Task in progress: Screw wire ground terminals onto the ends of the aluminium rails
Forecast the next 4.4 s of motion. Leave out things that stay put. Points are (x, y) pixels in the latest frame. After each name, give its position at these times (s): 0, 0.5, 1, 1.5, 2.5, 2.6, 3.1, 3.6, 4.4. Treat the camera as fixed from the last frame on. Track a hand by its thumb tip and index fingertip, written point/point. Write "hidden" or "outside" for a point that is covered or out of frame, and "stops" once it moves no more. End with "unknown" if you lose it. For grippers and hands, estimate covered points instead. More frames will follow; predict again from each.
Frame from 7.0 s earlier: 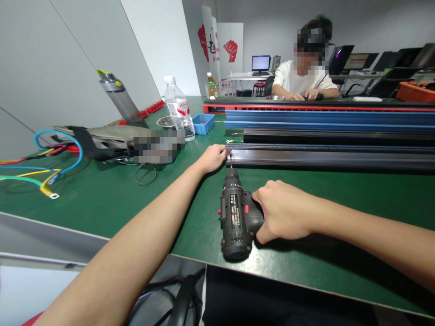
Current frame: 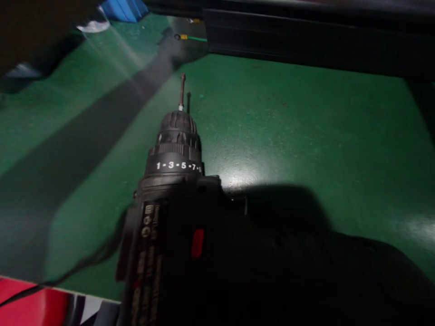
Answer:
blue aluminium rail: hidden hidden (350, 48) (338, 80) (354, 79) (356, 77) (385, 63) (377, 67) (390, 59)
yellow-green ground wire with ring terminal: hidden hidden (205, 36) (208, 71) (196, 67) (195, 67) (198, 65) (199, 66) (188, 63)

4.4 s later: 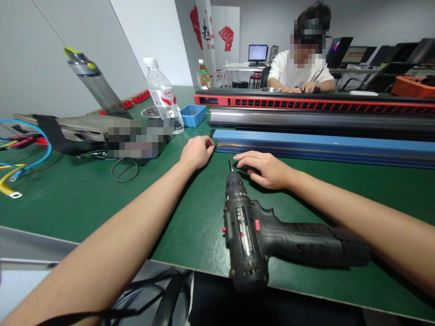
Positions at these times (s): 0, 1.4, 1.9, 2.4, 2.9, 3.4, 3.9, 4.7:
yellow-green ground wire with ring terminal: (224, 144) (223, 145) (221, 144) (219, 144) (212, 145) (223, 152) stops
left hand: (212, 148)/(213, 148) (211, 147)/(212, 148) (210, 148)/(212, 143) (212, 149)/(217, 147) (202, 147)/(207, 146) (218, 150)/(222, 144) stops
right hand: (251, 172)/(237, 173) (251, 167)/(238, 164) (252, 165)/(242, 162) (261, 144)/(260, 136) (274, 143)/(271, 135) (282, 143)/(282, 134) (283, 142)/(282, 134) (287, 135)/(286, 136)

